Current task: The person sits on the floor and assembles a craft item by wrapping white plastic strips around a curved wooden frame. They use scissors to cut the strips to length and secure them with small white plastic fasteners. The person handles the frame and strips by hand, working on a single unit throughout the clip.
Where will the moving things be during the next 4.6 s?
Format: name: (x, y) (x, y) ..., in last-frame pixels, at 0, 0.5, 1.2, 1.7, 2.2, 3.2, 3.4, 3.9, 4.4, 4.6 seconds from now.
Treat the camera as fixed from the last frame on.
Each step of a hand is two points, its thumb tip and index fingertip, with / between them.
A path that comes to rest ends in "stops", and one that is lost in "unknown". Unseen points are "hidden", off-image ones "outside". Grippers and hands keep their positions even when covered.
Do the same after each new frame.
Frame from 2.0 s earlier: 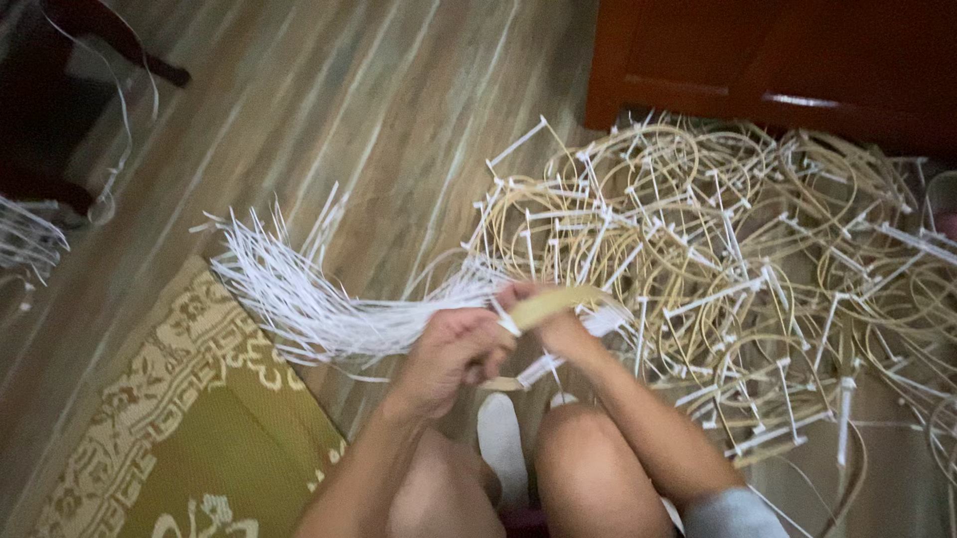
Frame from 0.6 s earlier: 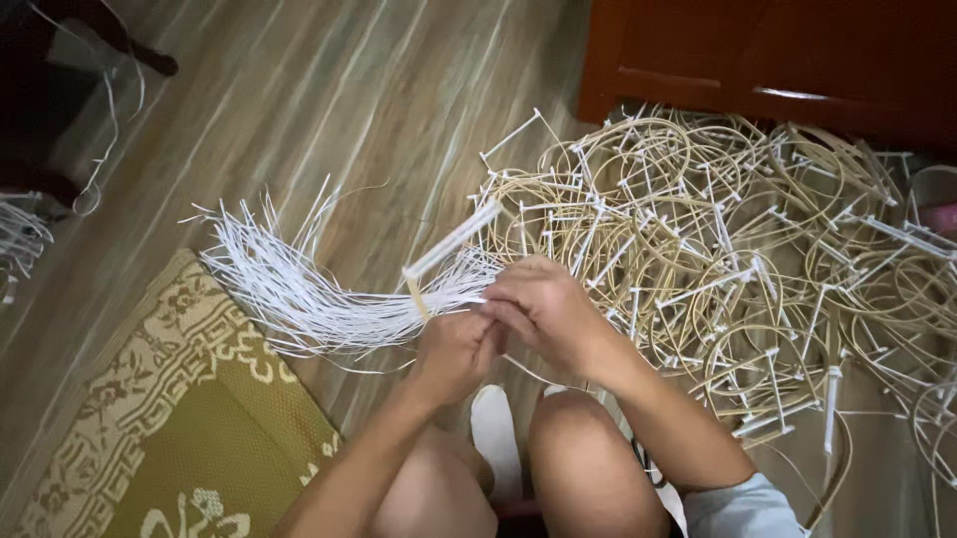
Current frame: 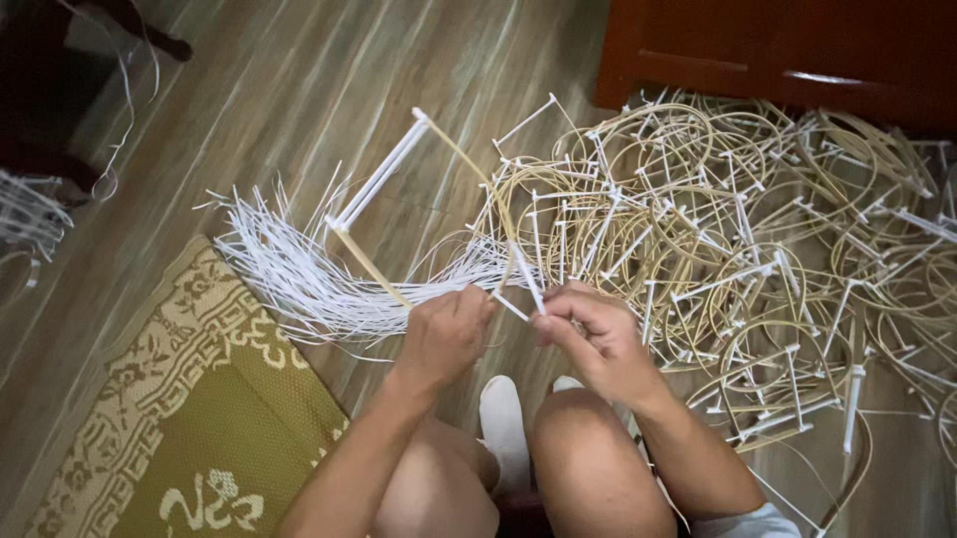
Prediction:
curved wooden frame with white crossbars: (392, 287) (519, 251) (537, 264) (576, 311) (534, 281) (524, 240) (507, 228) (539, 239) (505, 244) (462, 232)
long white plastic strip: (526, 284) (524, 259) (585, 272) (535, 287) (514, 292) (541, 253) (532, 244) (531, 290) (533, 312) (569, 293)
left hand: (495, 306)/(478, 307) (483, 276)/(483, 298) (523, 286)/(509, 303) (532, 316)/(534, 329) (518, 308)/(522, 320) (483, 279)/(497, 298) (475, 260)/(482, 287) (501, 276)/(508, 288) (490, 271)/(482, 291) (454, 263)/(453, 285)
right hand: (549, 322)/(541, 323) (532, 301)/(531, 302) (538, 313)/(529, 294) (532, 271)/(528, 268) (546, 338)/(535, 315) (556, 288)/(544, 293) (540, 284)/(528, 290) (548, 316)/(540, 287) (570, 348)/(571, 354) (648, 365)/(645, 356)

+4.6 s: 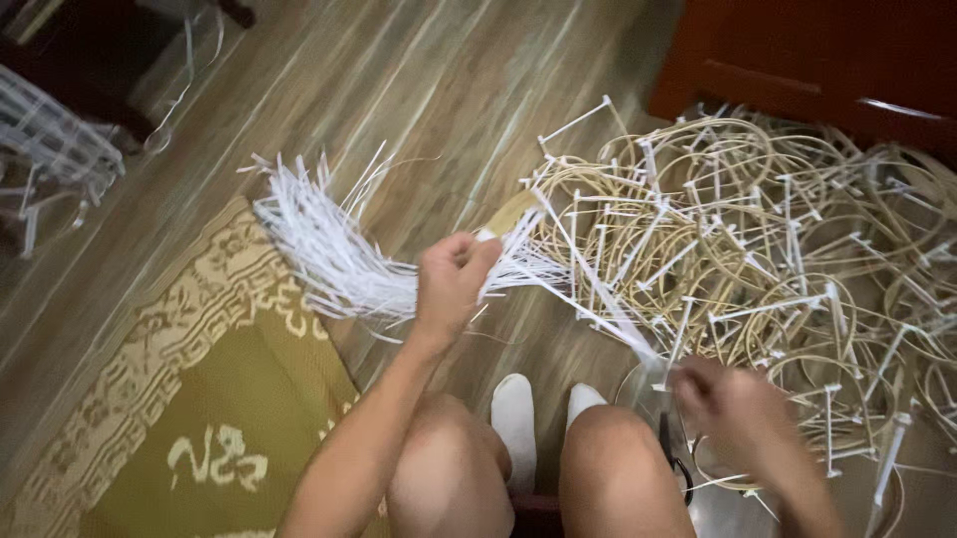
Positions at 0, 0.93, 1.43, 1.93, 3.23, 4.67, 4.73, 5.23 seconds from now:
curved wooden frame with white crossbars: (508, 217) (579, 249) (620, 297) (584, 257) (575, 219) (590, 238) (584, 233) (588, 230)
long white plastic strip: (606, 296) (563, 299) (568, 283) (531, 251) (549, 236) (554, 253) stops
left hand: (496, 247)/(492, 270) (542, 275)/(545, 296) (561, 299)/(567, 319) (549, 282)/(553, 298) (515, 242)/(514, 274) (551, 260)/(545, 280) (548, 261)/(543, 279) (531, 237)/(529, 266)
right hand: (681, 380)/(678, 371) (586, 318)/(575, 319) (548, 224)/(551, 216) (603, 321)/(602, 294) (557, 270)/(560, 274) (557, 289)/(544, 296) (557, 288)/(546, 301) (556, 283)/(540, 294)

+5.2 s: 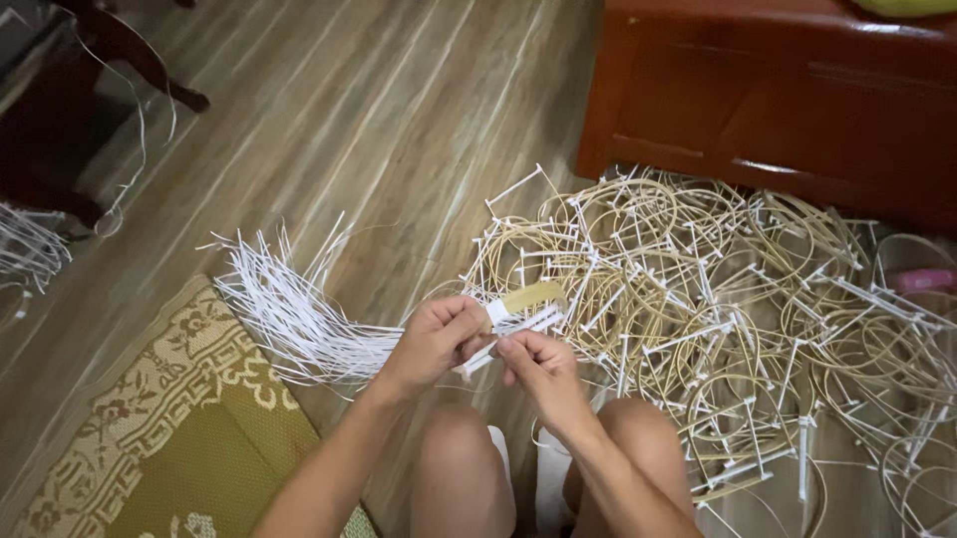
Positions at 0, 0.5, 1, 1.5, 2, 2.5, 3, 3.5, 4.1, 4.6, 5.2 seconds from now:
curved wooden frame with white crossbars: (523, 300) (513, 295) (551, 348) (531, 326) (476, 419) (443, 448) (447, 443) (469, 437) (485, 482) (471, 479) (475, 465)
long white plastic strip: (496, 317) (487, 313) (495, 315) (465, 306) (445, 404) (419, 369) (445, 405) (495, 407) (504, 450) (498, 441) (537, 469)
left hand: (479, 310)/(480, 334) (477, 312)/(474, 332) (496, 345)/(495, 372) (465, 345)/(474, 374) (442, 419)/(447, 453) (420, 415)/(427, 442) (423, 437)/(428, 472) (426, 446)/(450, 442) (446, 500)/(463, 479) (452, 512)/(451, 465) (466, 485)/(449, 457)
right hand: (504, 345)/(492, 355) (498, 342)/(487, 354) (496, 286)/(487, 286) (473, 312)/(464, 281) (504, 436)/(490, 391) (434, 432)/(430, 424) (483, 467)/(477, 461) (483, 469)/(480, 466) (492, 519)/(489, 514) (485, 502)/(483, 502) (553, 464)/(554, 427)

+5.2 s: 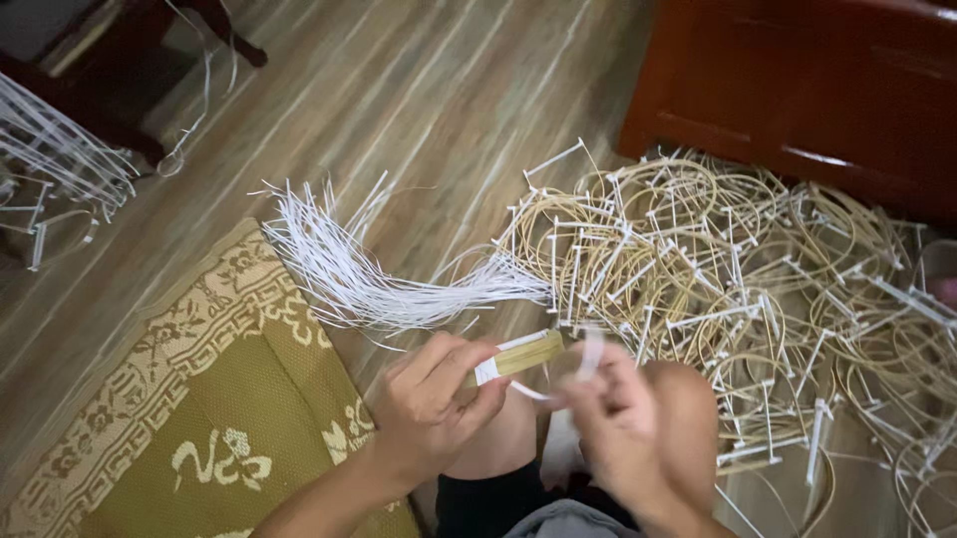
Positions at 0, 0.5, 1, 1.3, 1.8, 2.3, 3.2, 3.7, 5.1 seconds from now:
curved wooden frame with white crossbars: (511, 360) (519, 350) (512, 351) (464, 377) (496, 350) (494, 358) (507, 353) (513, 356) (514, 350)
long white plastic strip: (561, 389) (585, 341) (506, 379) (505, 267) (509, 315) (505, 305) (541, 350) (535, 371) (566, 393)
left hand: (501, 378)/(490, 349) (507, 366)/(495, 344) (503, 370)/(486, 335) (501, 371)/(489, 334) (507, 364)/(497, 334) (514, 373)/(507, 339) (461, 368)/(463, 395) (466, 368)/(466, 399) (484, 373)/(478, 338)
right hand: (576, 385)/(580, 354) (638, 282)/(646, 238) (494, 318)/(473, 299) (491, 347)/(485, 319) (518, 346)/(524, 284) (501, 360)/(491, 347) (534, 401)/(520, 399) (508, 417)/(492, 415) (627, 222)/(631, 193)

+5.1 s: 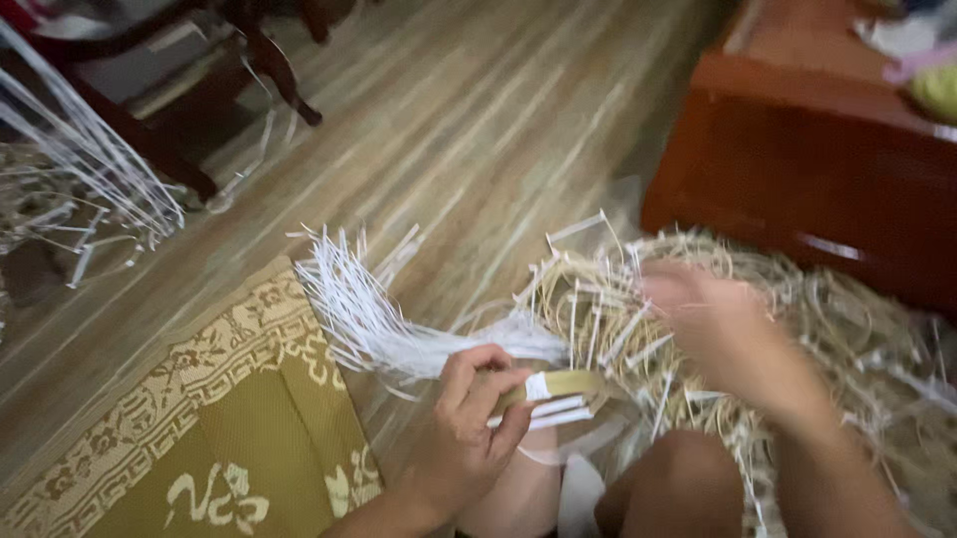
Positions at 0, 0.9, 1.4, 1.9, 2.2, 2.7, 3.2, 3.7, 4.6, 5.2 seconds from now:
curved wooden frame with white crossbars: (553, 387) (515, 400) (545, 383) (540, 314) (524, 313) (485, 312) (581, 350) (589, 361) (562, 376) (573, 346)
long white plastic strip: (598, 436) (538, 312) (626, 394) (574, 351) (564, 362) (465, 324) (697, 445) (756, 431) (676, 452) (645, 455)
left hand: (523, 407)/(520, 372) (530, 400)/(510, 367) (521, 395)/(511, 367) (554, 364)/(556, 339) (545, 370)/(542, 346) (466, 328)/(455, 311) (567, 365)/(563, 338) (568, 375)/(564, 347) (574, 383)/(572, 352) (550, 362)/(543, 335)
right hand: (661, 279)/(664, 254) (542, 371)/(546, 345) (690, 374)/(668, 351) (593, 395)/(595, 371) (581, 392)/(587, 363) (779, 343)/(777, 350) (625, 364)/(644, 353) (635, 327)/(665, 312) (582, 350)/(587, 338) (587, 380)/(600, 375)

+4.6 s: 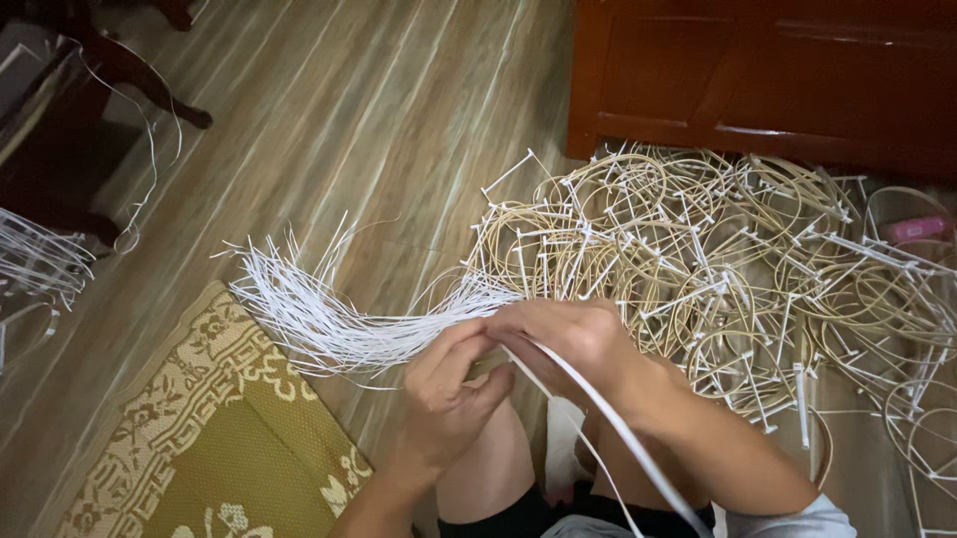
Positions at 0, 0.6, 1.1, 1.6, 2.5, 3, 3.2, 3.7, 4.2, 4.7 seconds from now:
curved wooden frame with white crossbars: (487, 360) (494, 324) (487, 332) (490, 330) (492, 331) stops
long white plastic strip: (606, 415) (578, 425) (569, 419) stops
left hand: (503, 362)/(491, 333) (476, 346)/(460, 322) (478, 351)/(461, 327) (477, 353)/(461, 327) (479, 350)/(465, 327) (485, 356)/(468, 332) (482, 354)/(467, 332) (481, 355)/(468, 334) (487, 357)/(471, 335) (490, 350)/(473, 328)
right hand: (495, 333)/(497, 320) (510, 361)/(518, 355) (507, 349)/(509, 340) (506, 349)/(512, 349) (501, 359)/(512, 351) (506, 372)/(526, 374) (505, 376)/(528, 376) (507, 377)/(531, 376) (514, 367)/(530, 371) (512, 364)/(527, 359)

